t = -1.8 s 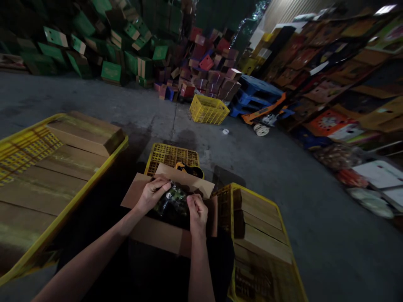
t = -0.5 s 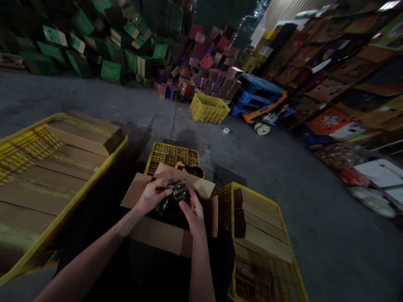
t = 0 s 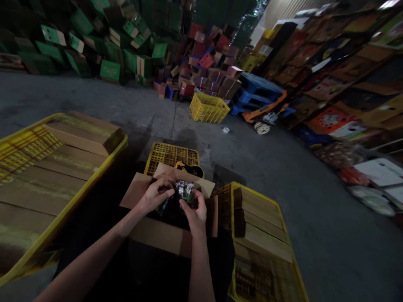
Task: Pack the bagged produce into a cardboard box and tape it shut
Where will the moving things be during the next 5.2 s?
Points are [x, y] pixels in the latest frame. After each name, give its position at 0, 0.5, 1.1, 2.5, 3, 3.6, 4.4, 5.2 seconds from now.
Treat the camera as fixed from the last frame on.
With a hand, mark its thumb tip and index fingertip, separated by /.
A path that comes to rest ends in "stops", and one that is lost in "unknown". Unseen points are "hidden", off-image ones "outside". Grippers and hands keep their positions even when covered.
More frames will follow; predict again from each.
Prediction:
clear bag of dark green produce: [183, 192] [174, 195] [175, 197] [177, 197] [180, 193] [181, 196] [178, 194] [181, 195]
left hand: [174, 190]/[174, 182] [174, 193]/[177, 179] [174, 191]/[177, 182] [171, 184]/[172, 189] [176, 196]/[176, 177] [178, 210]/[181, 182] [170, 185]/[170, 189] [176, 197]/[177, 185]
right hand: [182, 199]/[190, 189] [186, 199]/[184, 191] [185, 198]/[184, 195] [190, 196]/[185, 193] [192, 195]/[190, 189] [189, 196]/[192, 191] [182, 200]/[188, 186] [198, 195]/[189, 187]

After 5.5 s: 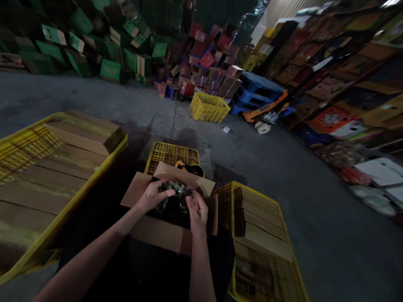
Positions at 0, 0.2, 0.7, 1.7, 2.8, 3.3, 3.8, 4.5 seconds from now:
left hand: [175, 191]/[175, 187] [175, 191]/[177, 188] [177, 196]/[176, 186] [175, 194]/[174, 183] [177, 197]/[174, 185] [175, 195]/[175, 185] [174, 191]/[174, 179] [174, 186]/[176, 184]
right hand: [187, 197]/[188, 187] [189, 196]/[186, 191] [190, 195]/[190, 189] [187, 197]/[190, 186] [188, 196]/[189, 187] [186, 197]/[187, 187] [193, 197]/[192, 195] [190, 199]/[190, 195]

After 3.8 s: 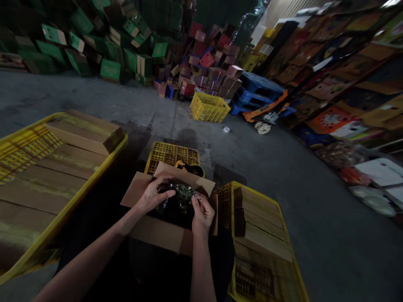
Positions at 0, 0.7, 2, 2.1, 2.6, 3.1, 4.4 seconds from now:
clear bag of dark green produce: [182, 194] [181, 193] [180, 192] [179, 192] [173, 189] [169, 185] [159, 182]
left hand: [174, 191]/[174, 179] [173, 186]/[176, 184] [177, 197]/[172, 171] [177, 198]/[173, 172] [173, 192]/[164, 165] [167, 190]/[169, 169] [185, 212]/[188, 189]

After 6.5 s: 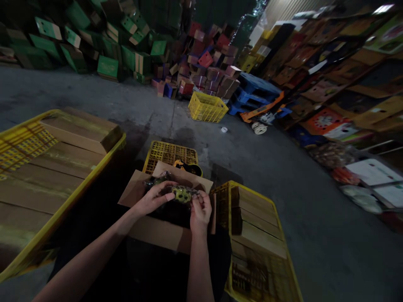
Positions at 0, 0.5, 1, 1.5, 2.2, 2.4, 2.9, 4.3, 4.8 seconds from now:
clear bag of spotted green produce: [183, 195] [180, 194] [190, 202] [181, 197] [180, 195] [182, 192] [180, 194] [169, 184] [163, 186]
left hand: [174, 194]/[177, 185] [174, 199]/[177, 184] [175, 193]/[177, 180] [179, 207]/[184, 189] [177, 203]/[178, 186] [176, 201]/[177, 183] [176, 200]/[178, 186] [170, 187]/[170, 176] [157, 177]/[156, 163]
right hand: [194, 195]/[196, 192] [186, 198]/[188, 192] [192, 198]/[194, 195] [183, 198]/[184, 196] [192, 196]/[191, 193] [195, 196]/[193, 194] [193, 198]/[193, 187] [183, 203]/[180, 197] [189, 196]/[185, 198]

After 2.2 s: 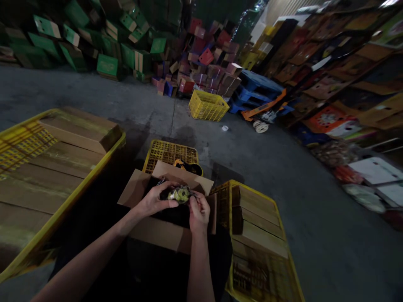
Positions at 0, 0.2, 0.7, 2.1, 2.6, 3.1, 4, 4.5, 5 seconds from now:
clear bag of spotted green produce: [180, 195] [182, 192] [180, 194] [168, 184] [163, 186] [170, 187] hidden hidden hidden
clear bag of spotted green produce: hidden hidden hidden hidden hidden hidden [189, 198] [181, 194] [179, 193]
left hand: [177, 203]/[178, 185] [176, 202]/[177, 183] [175, 201]/[177, 186] [170, 187]/[170, 175] [157, 177]/[155, 163] [168, 183]/[166, 166] [175, 194]/[179, 186] [178, 199]/[179, 186] [171, 182]/[176, 181]
right hand: [192, 196]/[191, 193] [195, 195]/[193, 194] [193, 198]/[193, 186] [183, 203]/[180, 197] [189, 196]/[185, 197] unknown

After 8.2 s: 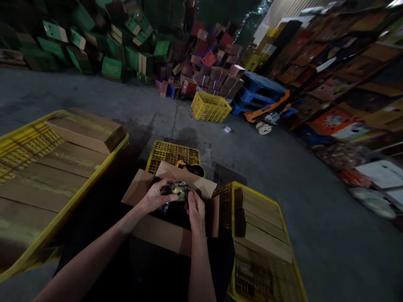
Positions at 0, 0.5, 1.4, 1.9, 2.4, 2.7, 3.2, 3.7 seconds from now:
clear bag of spotted green produce: hidden hidden hidden hidden hidden [193, 200] [182, 193] [185, 198]
left hand: [178, 196]/[177, 183] [176, 190]/[178, 186] [178, 200]/[179, 183] [176, 186]/[177, 183] [177, 189]/[179, 186] [176, 191]/[179, 184] [177, 198]/[178, 178] [175, 189]/[174, 189]
right hand: [190, 192]/[185, 187] [185, 198]/[193, 181] [188, 196]/[190, 189] [194, 201]/[192, 195] [190, 214]/[188, 199] [190, 202]/[197, 194] [192, 200]/[196, 189] [200, 197]/[197, 196]

